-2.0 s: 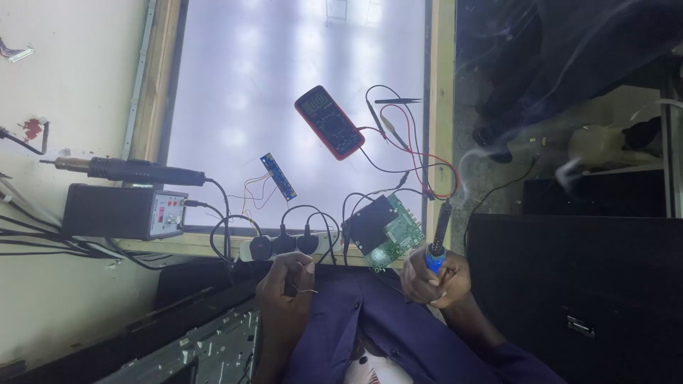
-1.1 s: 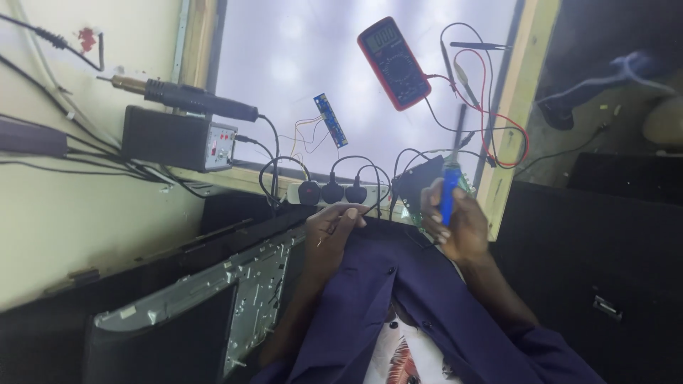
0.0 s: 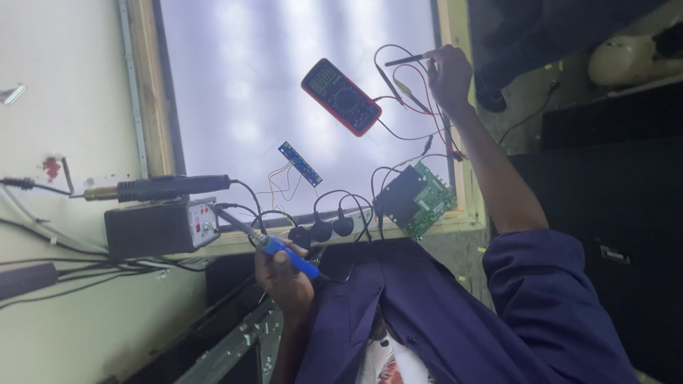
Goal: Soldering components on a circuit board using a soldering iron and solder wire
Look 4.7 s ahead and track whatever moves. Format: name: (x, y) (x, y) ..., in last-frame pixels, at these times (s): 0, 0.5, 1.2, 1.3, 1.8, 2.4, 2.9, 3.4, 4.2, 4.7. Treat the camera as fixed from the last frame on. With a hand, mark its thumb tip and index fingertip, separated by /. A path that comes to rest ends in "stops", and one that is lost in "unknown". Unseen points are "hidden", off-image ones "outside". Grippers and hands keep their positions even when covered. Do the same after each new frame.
blue-handled soldering iron: (267, 243) outside outside outside outside outside outside outside outside outside
black tweezers: (410, 59) (409, 47) (356, 314) (350, 364) outside outside outside outside outside outside
thin piece of solder wire: (264, 295) outside outside outside outside outside outside outside outside outside
left hand: (280, 253)/(286, 245) outside outside outside outside outside outside outside outside outside
right hand: (430, 57)/(425, 55) (414, 50)/(417, 45) (349, 346)/(337, 330) outside/(334, 383) outside outside outside outside outside outside

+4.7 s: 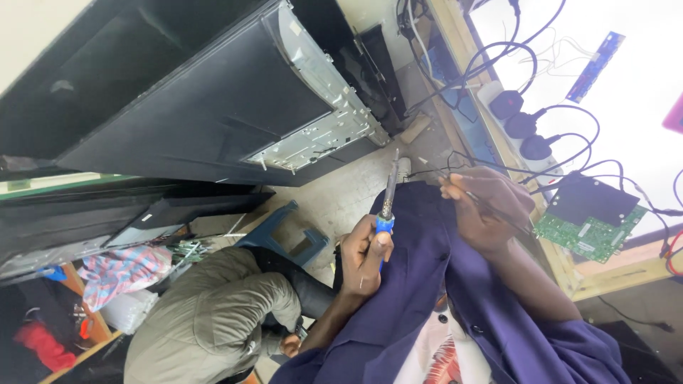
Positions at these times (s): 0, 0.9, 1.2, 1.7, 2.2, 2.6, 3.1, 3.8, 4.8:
black tweezers: (482, 203) (471, 209) (496, 185) (539, 182) (515, 205) (483, 214) (480, 213) (486, 234) (480, 210)
right hand: (441, 187)/(448, 178) (442, 202)/(445, 193) (468, 165)/(468, 154) (525, 172)/(524, 161) (487, 194)/(484, 186) (456, 206)/(454, 198) (454, 204)/(450, 196) (459, 227)/(464, 214) (451, 199)/(451, 194)

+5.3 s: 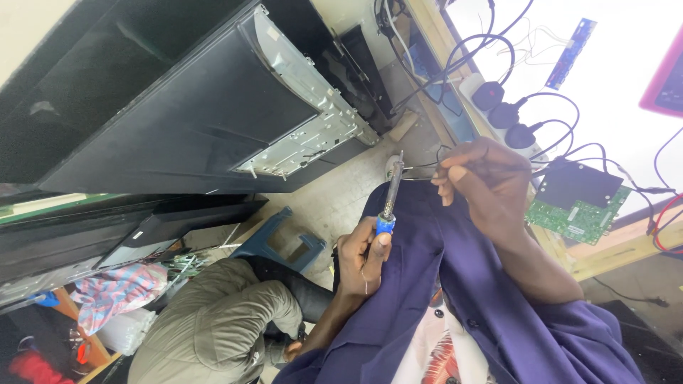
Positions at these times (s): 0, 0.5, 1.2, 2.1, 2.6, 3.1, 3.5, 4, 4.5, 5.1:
black tweezers: (464, 167) (449, 218) (483, 183) (505, 207) (490, 208) (482, 218) (497, 228) (491, 226) (482, 219) (477, 206)
thin piece of solder wire: (365, 285) (367, 280) (356, 281) (343, 270) (350, 276) (350, 278) (354, 279) (368, 280) stops
left hand: (384, 234)/(393, 239) (386, 231)/(396, 231) (382, 233)/(391, 238) (378, 229)/(390, 236) (387, 237)/(400, 244) (388, 236)/(400, 244) (402, 237)/(395, 231) (392, 232)/(397, 221) (394, 231)/(394, 220) (394, 229)/(390, 219)
right hand: (453, 167)/(444, 167) (435, 203)/(431, 206) (479, 175)/(468, 171) (471, 198)/(470, 192) (461, 199)/(462, 194) (446, 210)/(453, 201) (467, 222)/(470, 208) (466, 224)/(466, 207) (456, 212)/(455, 200) (455, 205)/(452, 194)

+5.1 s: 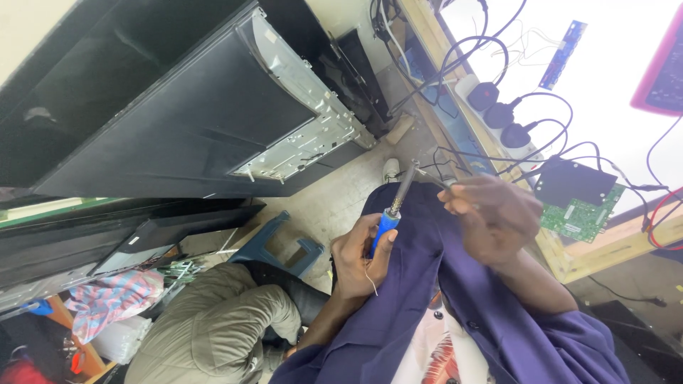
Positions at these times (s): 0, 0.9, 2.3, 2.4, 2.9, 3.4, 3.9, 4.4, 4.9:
blue-handled soldering iron: (393, 211) (395, 211) (393, 211) (393, 211) (391, 209) (386, 206) (392, 115) (414, 74) (403, 76)
black tweezers: (475, 206) (466, 223) (477, 213) (478, 213) (444, 220) (477, 222) (525, 211) (546, 224) (541, 220)
left hand: (393, 230)/(389, 220) (395, 229)/(389, 219) (395, 229)/(386, 220) (394, 230)/(386, 221) (392, 227)/(385, 220) (390, 225)/(381, 219) (396, 127)/(384, 127) (413, 89)/(405, 80) (402, 92)/(394, 88)
right hand: (453, 205)/(450, 195) (447, 214)/(442, 208) (451, 205)/(450, 196) (451, 204)/(449, 195) (435, 216)/(428, 210) (459, 216)/(457, 204) (511, 205)/(512, 195) (534, 217)/(537, 209) (524, 211)/(528, 204)

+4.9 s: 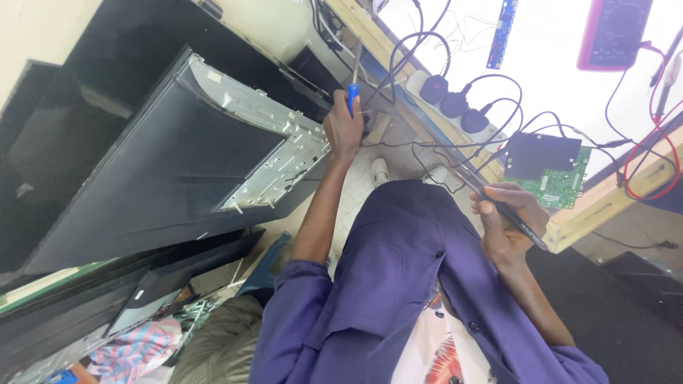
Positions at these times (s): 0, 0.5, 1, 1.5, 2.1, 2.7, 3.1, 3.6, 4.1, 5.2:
blue-handled soldering iron: (353, 85) (378, 189) (383, 214) (385, 216) (380, 215) (380, 216) (382, 217) (379, 219) (376, 216) (382, 218)
black tweezers: (498, 204) (500, 216) (466, 231) (466, 233) (460, 241) (457, 232) (448, 239) (447, 227) (450, 227) (459, 223)
thin piece of solder wire: hidden (338, 249) (342, 280) (346, 281) (345, 283) (345, 285) (347, 287) (337, 285) (335, 283) (347, 289)
left hand: (356, 100)/(348, 97) (370, 208)/(386, 205) (375, 235)/(384, 226) (377, 235)/(386, 227) (374, 235)/(379, 229) (375, 238)/(380, 232) (378, 238)/(381, 231) (371, 241)/(383, 235) (372, 237)/(382, 229) (380, 240)/(383, 235)
right hand: (480, 199)/(484, 190) (472, 205)/(474, 195) (440, 224)/(447, 210) (438, 227)/(448, 213) (432, 240)/(438, 222) (426, 220)/(433, 208) (416, 231)/(423, 216) (419, 221)/(425, 207) (430, 227)/(433, 211) (424, 203)/(429, 201)

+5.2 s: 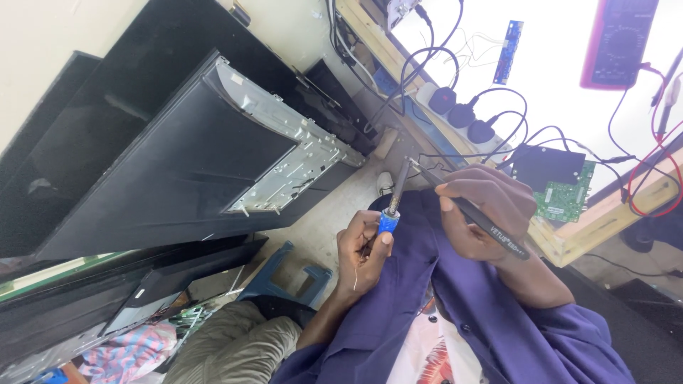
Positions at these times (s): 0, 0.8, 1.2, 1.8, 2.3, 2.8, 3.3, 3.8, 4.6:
blue-handled soldering iron: (392, 211) (390, 213) (391, 212) (372, 107) (376, 93) (373, 93) (387, 165) (399, 201) (402, 200)
black tweezers: (467, 210) (467, 216) (459, 217) (505, 203) (532, 215) (523, 211) (521, 213) (485, 215) (467, 227)
thin piece of solder wire: (355, 277) (350, 278) (353, 279) hidden hidden hidden hidden (347, 261) (367, 272)
left hand: (389, 231)/(392, 228) (386, 232)/(392, 228) (388, 231)/(390, 227) (372, 122)/(370, 120) (375, 108)/(369, 106) (374, 110)/(366, 110) (380, 183)/(391, 179) (395, 223)/(402, 214) (401, 222)/(397, 211)
right hand: (435, 190)/(439, 189) (440, 202)/(446, 193) (428, 203)/(438, 193) (482, 189)/(485, 184) (514, 202)/(517, 195) (508, 199)/(510, 194) (509, 207)/(513, 197) (466, 208)/(468, 192) (443, 215)/(447, 195)

